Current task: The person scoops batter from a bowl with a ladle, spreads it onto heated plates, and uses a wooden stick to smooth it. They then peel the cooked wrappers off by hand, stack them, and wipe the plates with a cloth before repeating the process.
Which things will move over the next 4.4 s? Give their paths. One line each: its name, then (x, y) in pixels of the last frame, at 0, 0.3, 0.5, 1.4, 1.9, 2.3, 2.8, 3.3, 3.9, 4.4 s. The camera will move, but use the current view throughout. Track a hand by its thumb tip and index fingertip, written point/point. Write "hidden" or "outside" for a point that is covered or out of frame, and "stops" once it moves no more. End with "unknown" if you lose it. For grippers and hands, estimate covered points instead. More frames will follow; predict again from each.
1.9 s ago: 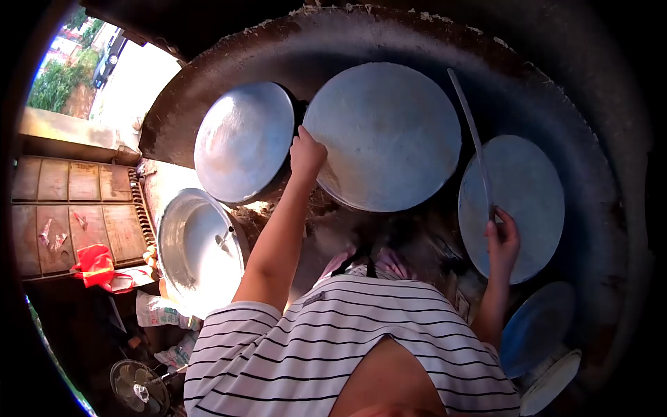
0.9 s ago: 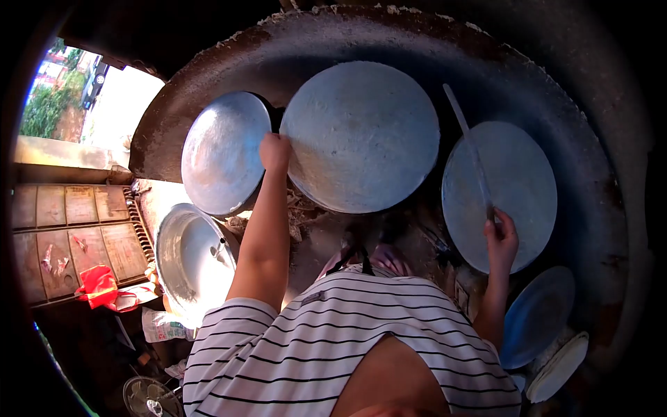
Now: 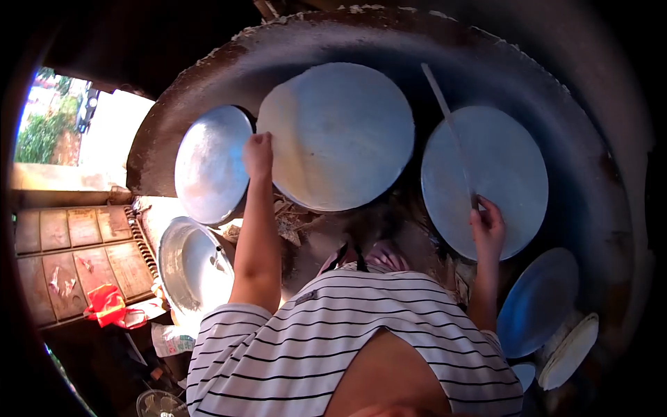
long wooden spreading stick: (459, 141) (469, 143) (470, 140) (317, 147) (315, 157) (306, 183) (209, 277) (220, 290) (117, 329) (160, 310)
metal ladle with blue handle: (216, 255) (216, 255) (216, 255) (216, 255) (210, 261) (215, 275) (188, 286) (198, 282) (104, 363) (124, 340)
thin round cooked wrapper: (336, 137) (324, 119) (317, 107) (341, 128) stops
left hand: (269, 133)/(264, 138) (272, 123)/(269, 129) (240, 99)/(248, 98) (202, 251)/(197, 249) (222, 244)/(225, 250) (229, 274)/(230, 272) (204, 287)/(204, 276) (216, 272)/(215, 278) (101, 340)/(110, 347) (135, 321)/(140, 332)
right hand: (472, 212)/(478, 199) (479, 215)/(484, 203) (479, 214)/(485, 200) (336, 190)/(341, 177) (332, 205)/(338, 193) (324, 227)/(330, 216) (219, 287)/(224, 284) (228, 302)/(230, 299) (134, 344)/(129, 333) (186, 337)/(183, 331)

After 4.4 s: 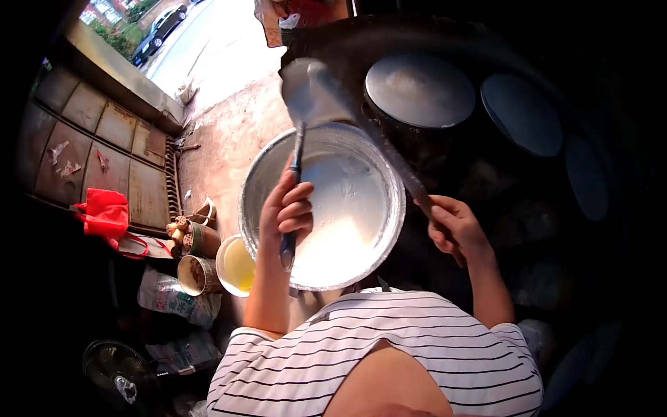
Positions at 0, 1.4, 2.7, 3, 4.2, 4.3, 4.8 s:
long wooden spreading stick: (394, 158) (589, 322) (606, 314) (613, 295) (619, 278) (621, 285) (617, 268)
metal ladle with blue handle: (297, 156) (612, 309) (622, 258) (622, 250) (619, 253) (617, 257) (611, 271)
left hand: (286, 170)/(283, 194) (605, 311)/(608, 307) (613, 254)/(619, 254) (612, 247)/(618, 246) (605, 264)/(610, 251) (603, 267)/(609, 255) (597, 279)/(603, 269)
right hand: (435, 208)/(418, 204) (577, 317)/(579, 322) (593, 312)/(598, 312) (599, 305)/(604, 303) (608, 306)/(613, 298) (609, 308)/(613, 300) (610, 296)/(612, 288)

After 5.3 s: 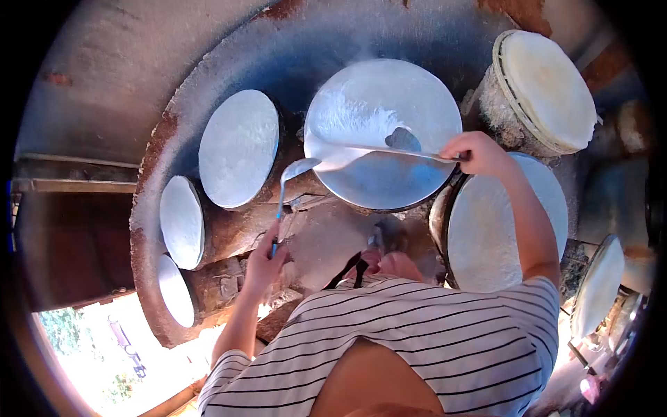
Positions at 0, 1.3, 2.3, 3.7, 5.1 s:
long wooden spreading stick: (391, 150) (333, 211) (398, 210) (412, 199) (210, 280)
metal ladle with blue handle: (281, 203) (187, 219) (157, 276) (324, 178) (162, 328)
left hand: (285, 250)/(276, 225) (190, 247)/(192, 215) (170, 310)/(188, 288) (328, 171)/(318, 187) (165, 334)/(170, 344)
right hand: (461, 161)/(445, 154) (326, 227)/(338, 217) (402, 259)/(403, 247) (421, 230)/(424, 217) (242, 306)/(233, 295)

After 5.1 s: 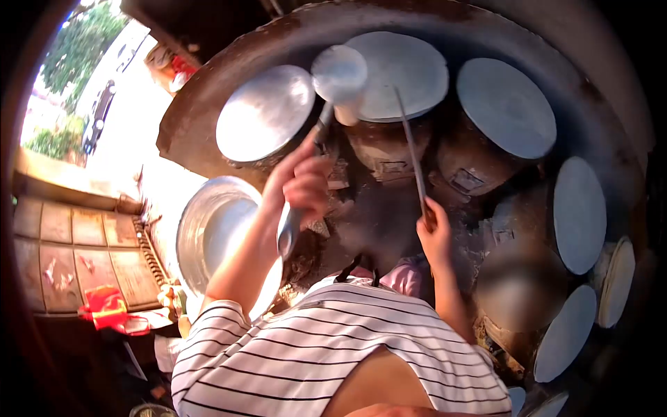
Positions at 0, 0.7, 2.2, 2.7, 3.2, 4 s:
long wooden spreading stick: (414, 158) (303, 91) (273, 98) (259, 100) (253, 98) (240, 107)
metal ladle with blue handle: (321, 130) (272, 83) (206, 120) (191, 126) (195, 128) (194, 138)
left hand: (308, 143)/(295, 169) (271, 85)/(269, 96) (206, 127)/(204, 133) (194, 136)/(194, 126) (209, 128)/(198, 130) (210, 137)/(196, 142)
right hand: (420, 221)/(426, 201) (311, 121)/(310, 106) (285, 119)/(279, 111) (278, 109)/(271, 106) (278, 102)/(269, 101) (275, 97)/(266, 99)

